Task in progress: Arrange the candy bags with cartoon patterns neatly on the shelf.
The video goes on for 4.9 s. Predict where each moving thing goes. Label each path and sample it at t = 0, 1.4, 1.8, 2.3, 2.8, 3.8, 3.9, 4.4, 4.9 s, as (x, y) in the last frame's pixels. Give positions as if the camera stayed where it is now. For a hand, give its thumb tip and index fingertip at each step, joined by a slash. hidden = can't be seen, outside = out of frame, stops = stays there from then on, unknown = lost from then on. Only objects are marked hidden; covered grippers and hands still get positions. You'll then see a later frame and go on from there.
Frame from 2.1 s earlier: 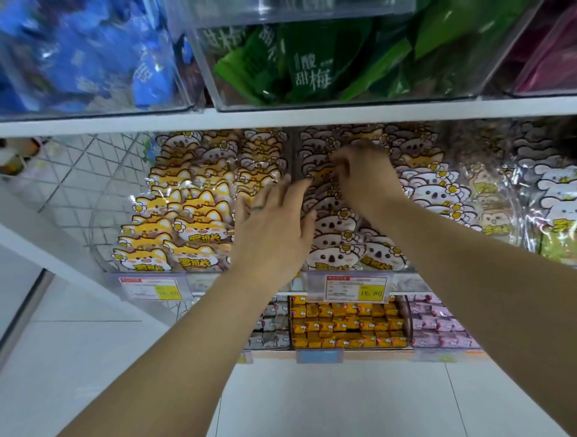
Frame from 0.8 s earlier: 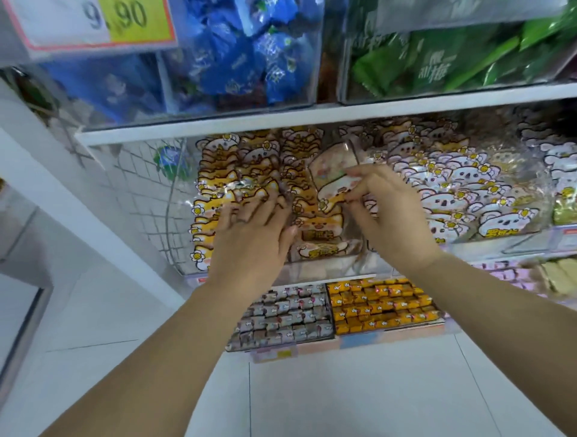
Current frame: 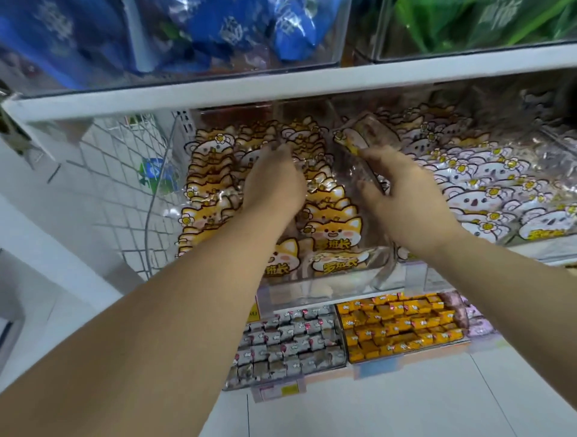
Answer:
orange fox candy bag: (365, 136) (367, 135) (364, 133) (336, 153) (309, 163) (323, 137) (317, 129) (311, 148) (312, 149)
white koala candy bag: (311, 165) (311, 165) (257, 129) (192, 167) (210, 175) (204, 178) stops
left hand: (296, 157)/(290, 143) (287, 149)/(289, 150) (212, 116)/(216, 114) (227, 176)/(180, 127) (268, 188)/(240, 153) (299, 123)/(297, 117) (295, 116)/(285, 103) (279, 146)/(283, 124) (289, 160)/(303, 138)
right hand: (362, 179)/(353, 149) (364, 176)/(355, 147) (365, 178)/(355, 147) (352, 177)/(341, 166) (341, 147)/(326, 132) (356, 186)/(350, 145) (358, 185)/(352, 144) stops

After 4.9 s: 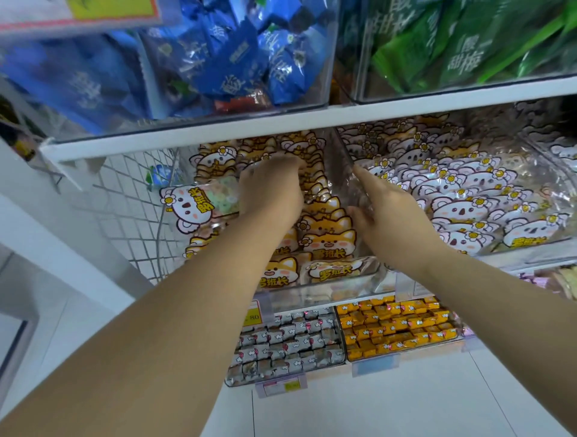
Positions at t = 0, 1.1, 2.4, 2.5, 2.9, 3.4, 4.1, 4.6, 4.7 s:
white koala candy bag: (203, 202) (300, 191) outside outside (455, 163) (469, 183) (457, 189) (434, 192) (433, 194)
left hand: (288, 173)/(302, 151) (251, 214)/(274, 174) (396, 209)/(389, 199) (395, 212)/(390, 206) (395, 217)/(407, 230) (398, 216)/(397, 222) (394, 179)/(397, 172) (368, 183)/(368, 178) (371, 187)/(368, 180)
right hand: (348, 200)/(349, 156) (369, 197)/(350, 192) (498, 174)/(520, 171) (479, 169)/(498, 165) (414, 175)/(414, 161) (421, 180)/(423, 141) (411, 193)/(392, 193) (423, 194)/(396, 192) (423, 195)/(398, 194)

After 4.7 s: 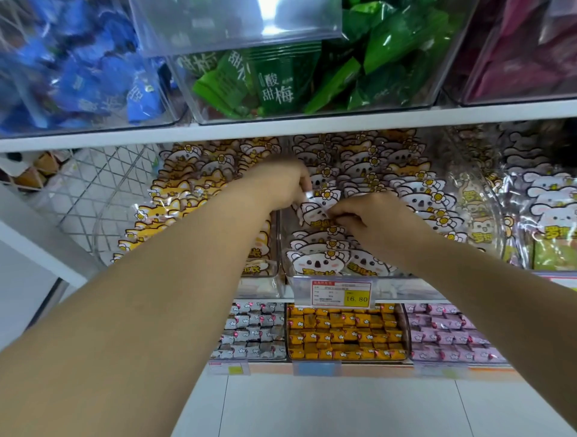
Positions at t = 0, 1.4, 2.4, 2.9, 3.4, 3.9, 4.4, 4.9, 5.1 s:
orange fox candy bag: (410, 169) (410, 169) (410, 169) (410, 169) (410, 169) (413, 166) (432, 151) (401, 206) (304, 201)
left hand: (306, 197)/(308, 189) (300, 193)/(314, 181) (321, 207)/(315, 221) (356, 181)/(362, 176) (400, 150)/(399, 145) (400, 157)/(396, 154) (409, 132)/(399, 133) (379, 191)/(388, 185) (287, 195)/(291, 176)
right hand: (337, 210)/(318, 206) (322, 211)/(307, 218) (378, 241)/(365, 216) (444, 206)/(440, 176) (473, 204)/(467, 167) (473, 207)/(465, 169) (474, 206)/(467, 166) (404, 213)/(401, 197) (333, 211)/(321, 192)

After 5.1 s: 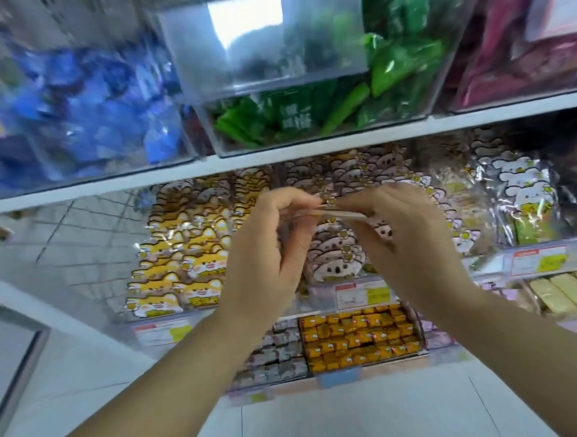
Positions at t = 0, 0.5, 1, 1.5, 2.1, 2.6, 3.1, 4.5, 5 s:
orange fox candy bag: (326, 214) (163, 253) (185, 224) (201, 217) (189, 220) (189, 215) (200, 224) (216, 180) (211, 178)
white koala candy bag: (211, 193) (211, 193) (211, 193) (211, 193) (213, 192) (200, 185) (249, 227) (254, 223) (253, 223)
left hand: (314, 212)/(317, 193) (138, 256)/(108, 227) (182, 265)/(185, 233) (193, 242)/(200, 215) (195, 241)/(202, 217) (198, 241)/(201, 216) (187, 221)/(191, 206) (194, 190)/(204, 188) (195, 183)/(191, 168)
right hand: (351, 219)/(336, 204) (182, 254)/(183, 212) (203, 207)/(198, 215) (211, 217)/(223, 205) (228, 174)/(229, 172) (222, 179)/(223, 171) (248, 233)/(264, 214) (255, 231)/(263, 210) (254, 231)/(262, 212)

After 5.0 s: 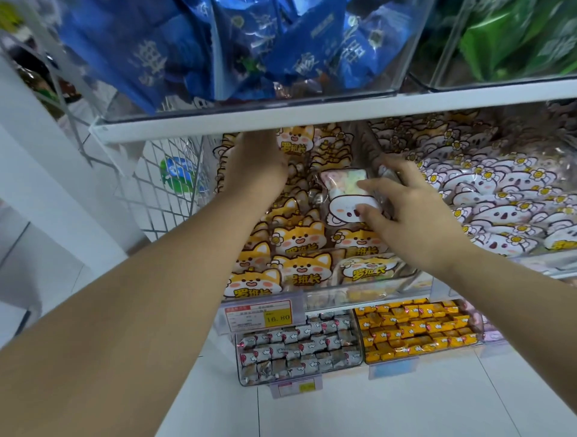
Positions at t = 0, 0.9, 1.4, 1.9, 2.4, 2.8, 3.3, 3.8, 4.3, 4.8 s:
orange fox candy bag: (296, 142) (286, 150) hidden hidden hidden hidden hidden hidden hidden hidden
white koala candy bag: (348, 196) (348, 196) (349, 195) (362, 195) (501, 171) (565, 172) (570, 120) (571, 118) (552, 119) (557, 133)
left hand: (276, 146)/(271, 129) (287, 158)/(285, 157) (289, 163)/(288, 145) (332, 201)/(360, 179) (459, 172)/(472, 150) (510, 193)/(529, 158) (541, 126)/(517, 136) (544, 122)/(519, 106) (528, 121)/(501, 105) (519, 131)/(521, 106)
right hand: (358, 205)/(359, 184) (359, 204)/(360, 182) (359, 203)/(361, 182) (367, 235)/(364, 197) (474, 183)/(455, 142) (556, 188)/(541, 153) outside outside stops

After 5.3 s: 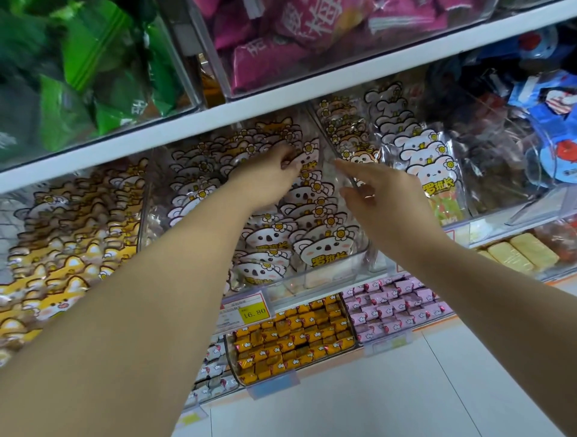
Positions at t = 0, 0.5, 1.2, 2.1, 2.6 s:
white koala candy bag: (303, 157) (308, 168) (297, 171) (297, 171) hidden
orange fox candy bag: (239, 158) (239, 158) hidden (227, 154) (148, 212)
left hand: (301, 157)/(291, 145) (298, 164)/(294, 167) (219, 156)/(221, 148) (202, 151)/(200, 149) (151, 230)/(154, 225)
right hand: (344, 185)/(333, 153) (347, 188)/(335, 157) (349, 188)/(334, 158) (348, 186)/(336, 157) (225, 247)/(212, 190)

